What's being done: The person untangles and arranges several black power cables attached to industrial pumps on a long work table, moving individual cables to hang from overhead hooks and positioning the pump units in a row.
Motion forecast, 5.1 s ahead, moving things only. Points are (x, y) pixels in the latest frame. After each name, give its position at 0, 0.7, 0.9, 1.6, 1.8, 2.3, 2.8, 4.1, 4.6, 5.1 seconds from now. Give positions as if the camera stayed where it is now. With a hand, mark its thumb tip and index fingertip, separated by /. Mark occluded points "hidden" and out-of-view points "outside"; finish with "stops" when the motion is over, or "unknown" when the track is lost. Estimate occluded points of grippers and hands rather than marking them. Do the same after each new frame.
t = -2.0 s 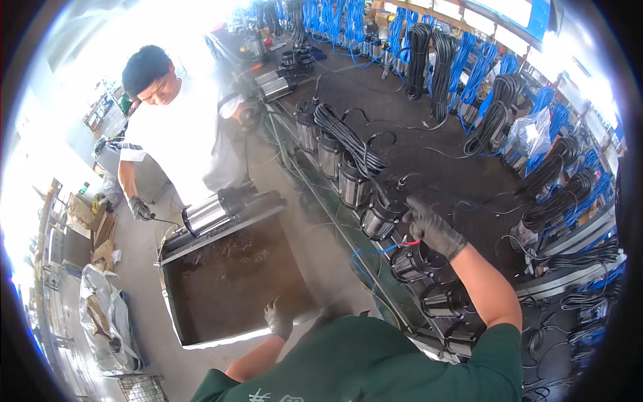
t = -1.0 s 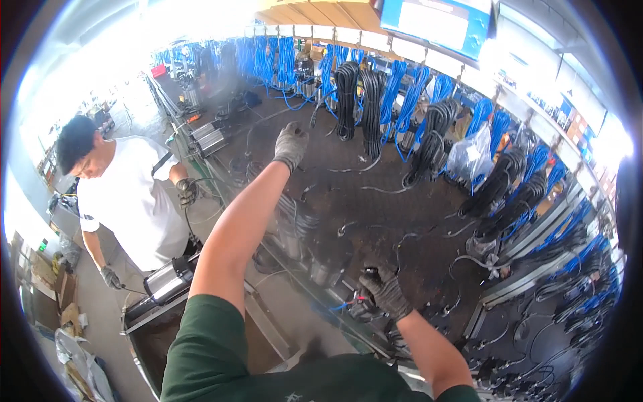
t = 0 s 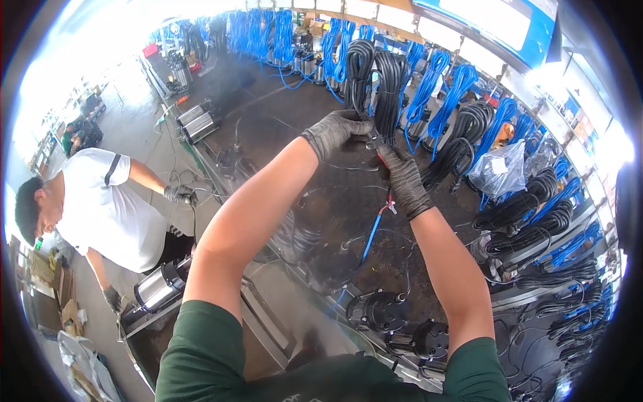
red and blue test lead with socket: (389, 205) (388, 212) (401, 216) (395, 202) (392, 201) (389, 199) (387, 200) (383, 201) (382, 206) (398, 185)
coiled black power cable: (358, 75) (357, 80) (354, 89) stops
left hand: (373, 124)/(372, 122) (366, 129)/(369, 131) (339, 178)/(344, 178) (284, 366)/(282, 356) (282, 372)/(279, 358) (289, 374)/(290, 360) (286, 373)/(288, 359) (285, 372)/(285, 362) (280, 370)/(282, 362) (278, 370)/(282, 360)
right hand: (383, 143)/(374, 160) (372, 161)/(365, 162) (392, 231)/(388, 230) (387, 281)/(387, 270) (388, 276)/(388, 263) (385, 274)/(387, 262) (386, 275)/(385, 265) (379, 278)/(380, 269) (371, 298)/(370, 292) (420, 379)/(427, 364)

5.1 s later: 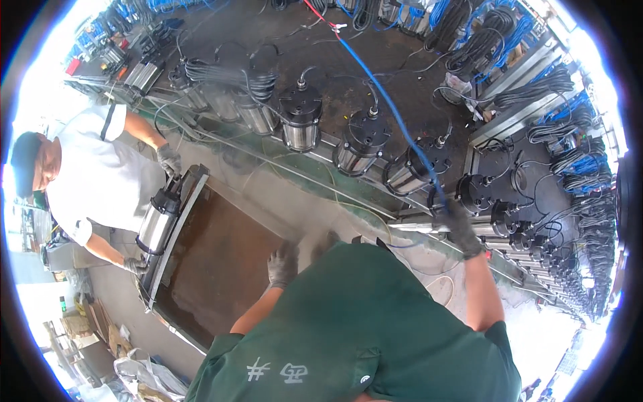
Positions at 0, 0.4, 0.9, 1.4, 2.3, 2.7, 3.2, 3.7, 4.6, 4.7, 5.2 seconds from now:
red and blue test lead with socket: (336, 28) (332, 35) (335, 33) (334, 40) (324, 50) (346, 41) (344, 43) (343, 48) (368, 42) (373, 42) (373, 38)
left hand: (294, 258)/(295, 246) (301, 187)/(299, 171) (271, 42)/(265, 32) outside (285, 6)/(290, 12) outside outside outside outside outside outside
right hand: (435, 214)/(436, 197) (465, 160)/(466, 146) (421, 159)/(431, 131) (423, 160)/(427, 147) (434, 147)/(437, 131) (335, 8)/(335, 3) outside (292, 1)/(293, 5) (339, 1)/(335, 2) (340, 0)/(336, 3) outside/(339, 5)

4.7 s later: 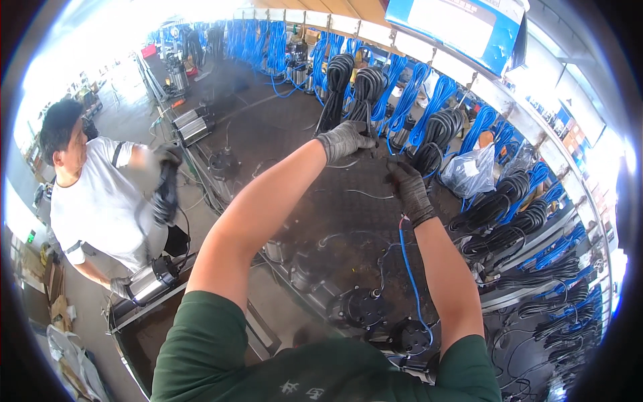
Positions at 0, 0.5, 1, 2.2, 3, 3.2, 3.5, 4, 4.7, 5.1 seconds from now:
red and blue test lead with socket: (403, 218) (404, 219) (403, 224) (423, 229) (425, 234) (426, 234) (424, 235) (420, 231) (405, 217) (395, 213)
coiled black power cable: (365, 97) (366, 96) (368, 98) (366, 110) (366, 110) (366, 110) (366, 110) (366, 110) (366, 110) (364, 106)
left hand: (379, 143)/(379, 142) (388, 129)/(386, 131) (393, 133)/(389, 134) (281, 205)/(283, 193) (267, 187)/(250, 170) (264, 188)/(256, 173) (260, 182)/(254, 171) (259, 181)/(252, 176) (301, 219)/(295, 199) (300, 212)/(285, 200)
right hand: (389, 163)/(385, 163) (390, 161)/(386, 170) (393, 156)/(390, 162) (418, 314)/(415, 309) (414, 317)/(419, 317) (414, 318)/(417, 318) (414, 317)/(418, 316) (412, 313)/(418, 313) (402, 208)/(408, 177) (371, 178)/(371, 161)

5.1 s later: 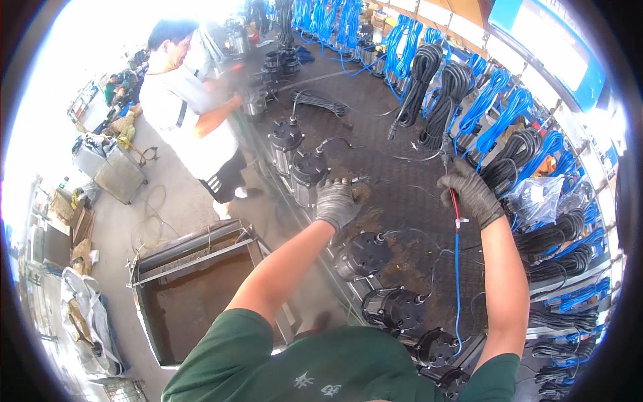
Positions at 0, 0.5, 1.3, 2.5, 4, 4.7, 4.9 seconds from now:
red and blue test lead with socket: (458, 221) (452, 222) (449, 233) (445, 237) (488, 298) stops
coiled black power cable: (447, 103) (446, 105) (448, 106) (450, 108) (451, 116) stops
left hand: (361, 197)/(346, 183) (359, 196)/(346, 181) (353, 199)/(342, 180) (351, 201)/(340, 178) (502, 219)/(502, 214) (496, 218)/(496, 211) (499, 224)/(499, 217)
right hand: (444, 180)/(445, 161) (445, 137)/(444, 141) (444, 153)/(439, 154) (444, 159)/(440, 168) (509, 243)/(504, 237) (500, 239)/(499, 234) (501, 237)/(501, 231)

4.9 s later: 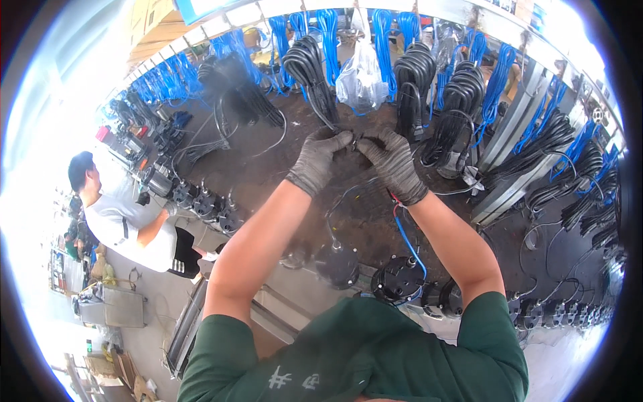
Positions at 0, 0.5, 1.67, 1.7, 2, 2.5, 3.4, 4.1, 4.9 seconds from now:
red and blue test lead with socket: (396, 206) (400, 211) (364, 206) (364, 207) (368, 214) (363, 207) (366, 204) (357, 208) (359, 209)
coiled black power cable: (310, 77) (317, 92) stops
left hand: (349, 135)/(350, 129) (325, 183)/(325, 177) (245, 195)/(233, 185) (244, 195)/(232, 186) (271, 202)/(259, 183) (277, 203)/(270, 192) (267, 208)/(252, 192) (264, 210)/(249, 200) (265, 204)/(255, 200)
right hand: (360, 143)/(360, 138) (395, 218)/(392, 213) (382, 256)/(381, 238) (382, 256)/(381, 235) (372, 269)/(374, 237) (371, 268)/(377, 250) (374, 252)/(377, 229) (373, 264)/(372, 248) (372, 262)/(372, 248)

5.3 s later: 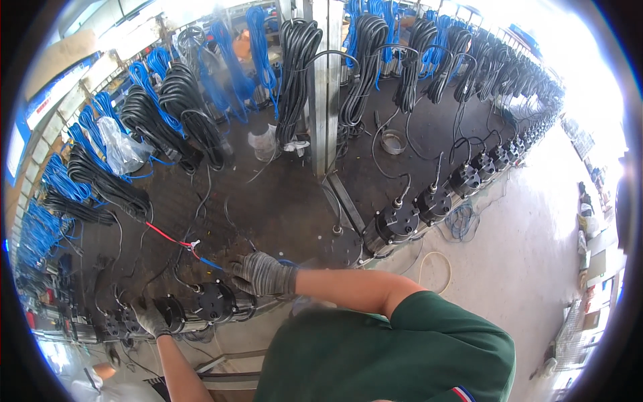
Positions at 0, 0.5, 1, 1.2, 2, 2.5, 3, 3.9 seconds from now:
red and blue test lead with socket: (192, 246) (193, 239) (205, 221) (205, 220) (213, 222) (218, 222) (216, 224) (250, 207)
coiled black power cable: (109, 184) (109, 184) (109, 184) (103, 181) (104, 184) (105, 182) (107, 188) (96, 189)
left hand: (146, 297)/(138, 295) (155, 292)/(151, 287) (155, 291)/(147, 291) stops
right hand: (238, 281)/(225, 264) (219, 269)/(204, 245) (191, 234)/(198, 213) (144, 205)/(156, 208) (146, 198)/(149, 202) (148, 211)/(149, 209) (145, 198)/(151, 201) (191, 160)/(199, 152)

